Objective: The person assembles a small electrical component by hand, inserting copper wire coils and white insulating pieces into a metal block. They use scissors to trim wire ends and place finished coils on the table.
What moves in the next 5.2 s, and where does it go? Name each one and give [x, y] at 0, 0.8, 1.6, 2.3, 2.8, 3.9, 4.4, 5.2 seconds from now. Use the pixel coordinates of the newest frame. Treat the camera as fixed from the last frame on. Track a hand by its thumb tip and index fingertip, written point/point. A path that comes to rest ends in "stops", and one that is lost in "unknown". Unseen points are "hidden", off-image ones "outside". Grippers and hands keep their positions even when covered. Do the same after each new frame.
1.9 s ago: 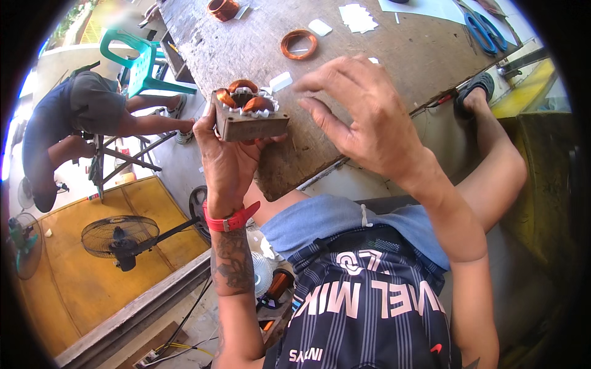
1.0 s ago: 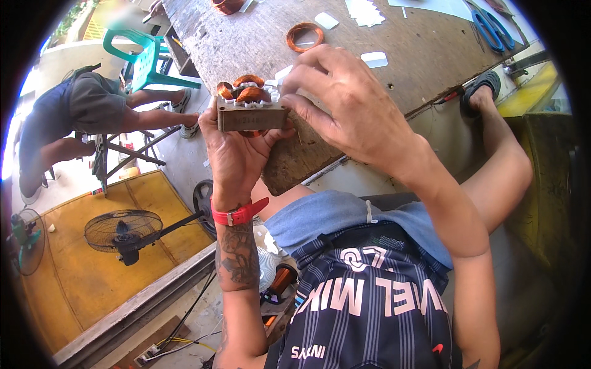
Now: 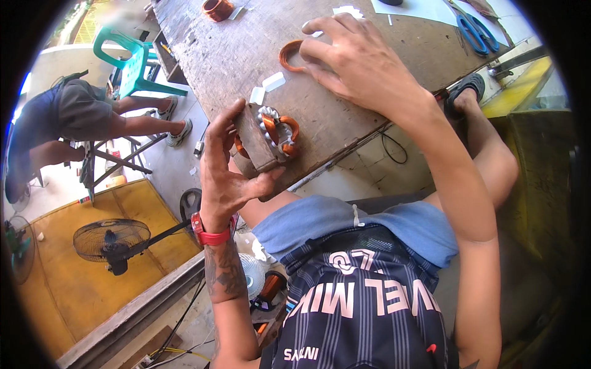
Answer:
metal stator block with copper windings: [263, 137] [266, 132] [263, 106] [265, 125] [265, 125] [260, 128] [265, 129] [265, 129]
copper wire coil ring: [295, 56] [306, 48] stops
white insulating piece: [273, 82] [273, 82] [273, 82] [273, 82] [270, 81] [232, 108] [235, 108] [215, 172]
white insulating piece: [357, 67] [357, 67] [357, 67] [349, 67] [371, 110] hidden hidden hidden
left hand: [280, 171]/[234, 101] [288, 176]/[227, 103] [270, 95]/[240, 83] [251, 132]/[230, 77] [260, 92]/[259, 83] [251, 141]/[251, 125] [223, 123]/[222, 111] [212, 180]/[207, 171]
right hand: [314, 64]/[306, 48] [297, 169]/[298, 118] [271, 132]/[288, 94] [362, 68]/[361, 53] [385, 128]/[376, 106] [298, 132]/[292, 118] [303, 94]/[297, 82] [322, 31]/[317, 20]

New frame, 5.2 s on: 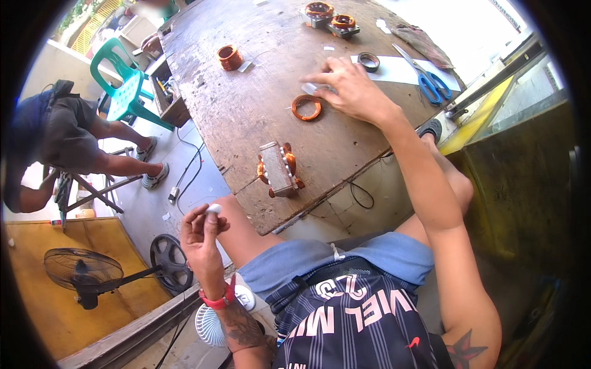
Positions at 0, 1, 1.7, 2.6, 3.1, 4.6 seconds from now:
metal stator block with copper windings: [278, 169] [278, 169] [248, 170] [297, 194] stops
copper wire coil ring: [307, 108] [307, 108] [307, 108] [332, 126] [334, 157] [304, 179]
white insulating piece: [213, 209] [294, 226] hidden hidden hidden hidden
white insulating piece: [309, 89] [315, 235] hidden hidden hidden hidden
left hand: [210, 216]/[205, 208] [278, 235]/[266, 228] [232, 187]/[231, 171] [235, 178]/[233, 153] [312, 162]/[311, 134] [274, 163]/[300, 151]
right hand: [316, 92]/[311, 82] [316, 227]/[312, 214] [344, 123]/[342, 114] [330, 118]/[324, 106] [339, 159]/[339, 140] [329, 182]/[323, 161]

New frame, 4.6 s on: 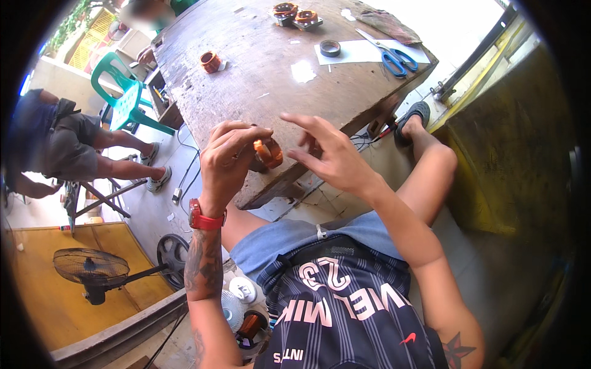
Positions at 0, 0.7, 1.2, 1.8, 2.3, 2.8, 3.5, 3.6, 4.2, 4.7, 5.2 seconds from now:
metal stator block with copper windings: [258, 163] [258, 163] [258, 163] [258, 163] [258, 163] [258, 163] [258, 163] [258, 163] [242, 148] [243, 147] [246, 144]
copper wire coil ring: [268, 152] [276, 159] [277, 155] [269, 143] [267, 159] [273, 158] [278, 140] [275, 142] [271, 144] [267, 143] [255, 144]
left hand: [246, 143]/[264, 130] [265, 156]/[277, 139] [270, 152]/[276, 136] [282, 187]/[274, 173] [259, 157]/[261, 140] [255, 157]/[254, 141] [298, 220]/[286, 188] [251, 213]/[253, 203] [225, 179]/[229, 161] [231, 170]/[233, 164] [236, 170]/[239, 160]
right hand: [295, 156]/[288, 137] [316, 163]/[313, 145] [281, 170]/[276, 159] [279, 153]/[265, 151] [277, 177]/[270, 166] [283, 175]/[273, 165] [293, 153]/[283, 146] [291, 153]/[280, 149] [285, 158]/[273, 150] [283, 157]/[271, 150] [279, 161]/[267, 153]

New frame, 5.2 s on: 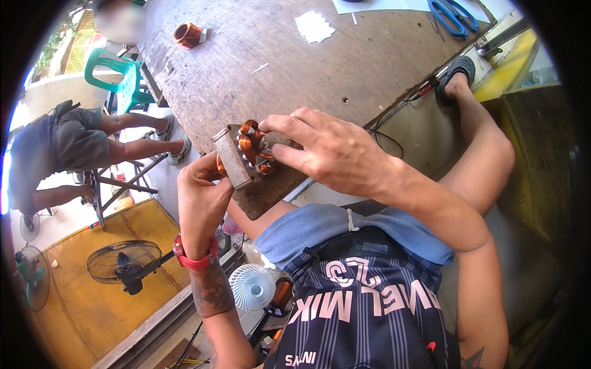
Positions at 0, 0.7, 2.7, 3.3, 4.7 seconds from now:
left hand: [242, 171]/[245, 156] [240, 177]/[246, 158] [242, 176]/[239, 154] [234, 168]/[229, 152] [241, 161]/[233, 146]
right hand: [294, 157]/[277, 148] [290, 153]/[277, 145] [278, 162]/[270, 150] [277, 151]/[267, 136] [266, 148]/[262, 129]

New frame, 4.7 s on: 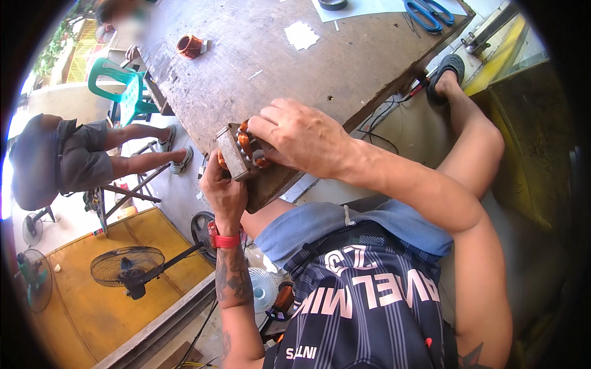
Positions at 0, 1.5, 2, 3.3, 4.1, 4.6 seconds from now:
white insulating piece: hidden [332, 84] [331, 133] [325, 186] [286, 212] hidden
left hand: [240, 160]/[233, 146] [360, 112]/[335, 91] [332, 140]/[328, 127] [320, 194]/[314, 181] [287, 219]/[274, 206] [248, 173]/[224, 156]
right hand: [262, 145]/[258, 129] [402, 83]/[401, 71] [364, 129]/[357, 121] [331, 190]/[324, 184] [299, 214]/[293, 208] [281, 124]/[276, 111]

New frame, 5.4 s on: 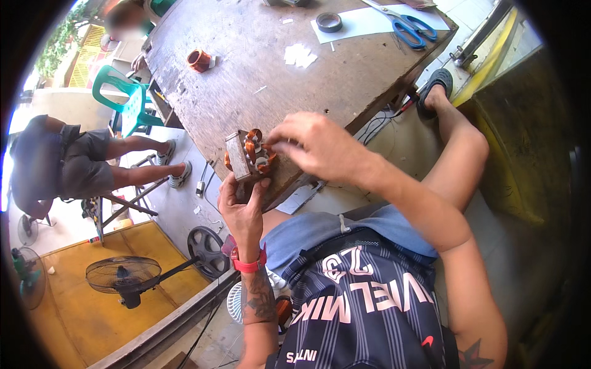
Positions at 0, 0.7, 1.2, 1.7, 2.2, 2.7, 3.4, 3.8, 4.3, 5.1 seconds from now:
left hand: [264, 182]/[246, 169] [268, 178]/[248, 153] [265, 184]/[246, 154] [269, 182]/[249, 152] [270, 184]/[247, 155] [269, 182]/[246, 153] [278, 179]/[248, 153] [234, 160]/[229, 145] [258, 222]/[252, 217] [234, 155]/[239, 136]
right hand: [275, 152]/[275, 142] [309, 108]/[308, 98] [285, 171]/[278, 164] [286, 169]/[280, 152] [281, 170]/[279, 156] [296, 182]/[286, 165] [287, 159]/[286, 146] [389, 189]/[393, 184] [284, 237]/[263, 220] [270, 147]/[277, 134]

